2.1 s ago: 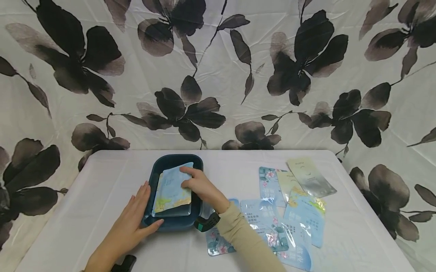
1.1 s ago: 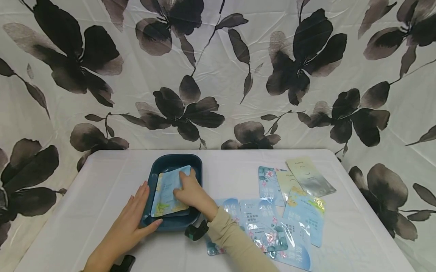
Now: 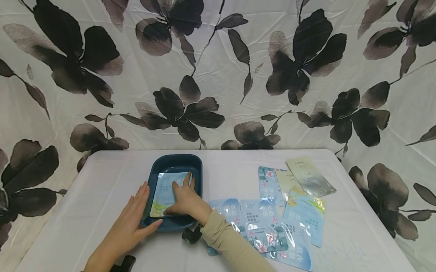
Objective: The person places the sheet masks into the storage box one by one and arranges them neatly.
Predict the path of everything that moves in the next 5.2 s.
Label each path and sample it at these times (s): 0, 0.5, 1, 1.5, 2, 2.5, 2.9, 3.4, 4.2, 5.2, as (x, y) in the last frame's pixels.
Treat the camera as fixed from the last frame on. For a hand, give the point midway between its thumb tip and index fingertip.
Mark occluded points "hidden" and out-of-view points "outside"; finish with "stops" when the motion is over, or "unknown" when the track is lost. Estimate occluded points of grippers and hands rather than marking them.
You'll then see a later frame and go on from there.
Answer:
blue sheet mask with pink lotus: (225, 224) (225, 224) (225, 224) (225, 224) (225, 224) (225, 225) (225, 224) (225, 221) (226, 204) (228, 196)
right hand: (163, 195) (161, 189) (185, 175) (215, 185) (220, 200) (219, 208) (220, 209) (218, 207) (222, 192) (227, 184)

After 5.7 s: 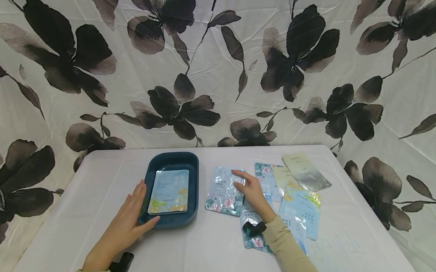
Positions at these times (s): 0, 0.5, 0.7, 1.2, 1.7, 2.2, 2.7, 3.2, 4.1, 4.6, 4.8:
blue sheet mask with pink lotus: (225, 190) (227, 189) (227, 186) (223, 178) (209, 172) (190, 171) (171, 182) (165, 190) stops
right hand: (227, 177) (228, 175) (226, 172) (221, 163) (207, 155) (188, 156) (170, 165) (166, 174) (167, 172) (166, 166) (173, 166)

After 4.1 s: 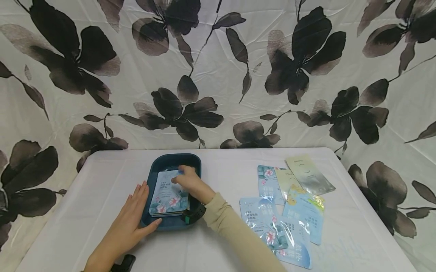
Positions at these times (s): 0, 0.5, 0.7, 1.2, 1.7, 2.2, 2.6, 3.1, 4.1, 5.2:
blue sheet mask with pink lotus: (262, 223) (262, 223) (262, 223) (262, 223) (262, 223) (262, 223) (262, 223) (263, 223) (265, 215) (262, 204)
right hand: (169, 173) (169, 167) (176, 168) (210, 175) (251, 184) (270, 194) (261, 202) (257, 207) (261, 204) (263, 198)

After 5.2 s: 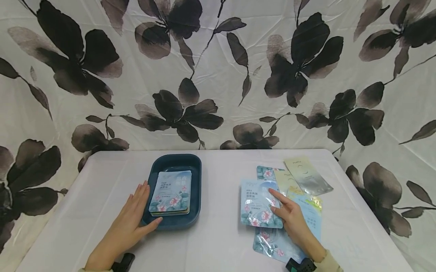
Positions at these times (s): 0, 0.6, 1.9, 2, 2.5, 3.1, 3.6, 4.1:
blue sheet mask with pink lotus: (261, 203) (255, 193) (195, 177) (191, 177) (178, 179) (169, 187) (169, 190) (170, 191)
right hand: (262, 198) (259, 189) (202, 170) (198, 170) (184, 173) (171, 178) (170, 178) (176, 173)

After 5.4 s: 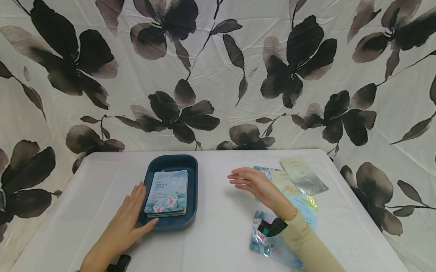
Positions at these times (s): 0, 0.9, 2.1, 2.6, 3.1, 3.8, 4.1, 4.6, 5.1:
blue sheet mask with pink lotus: (276, 240) (276, 240) (274, 239) (271, 235) (259, 230) (242, 212) (235, 208) (219, 195) (197, 184)
right hand: (229, 171) (265, 207) (257, 224) (258, 226) (249, 217) (238, 199) (232, 194) (219, 184) (201, 176)

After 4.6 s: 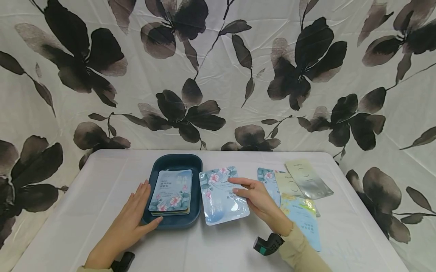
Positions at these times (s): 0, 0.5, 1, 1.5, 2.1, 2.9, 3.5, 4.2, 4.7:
blue sheet mask with pink lotus: (224, 195) (202, 183) (185, 181) (172, 183) (170, 189) stops
right hand: (224, 185) (206, 175) (189, 175) (178, 176) (174, 184) (181, 180) (189, 176) (222, 173) (264, 170)

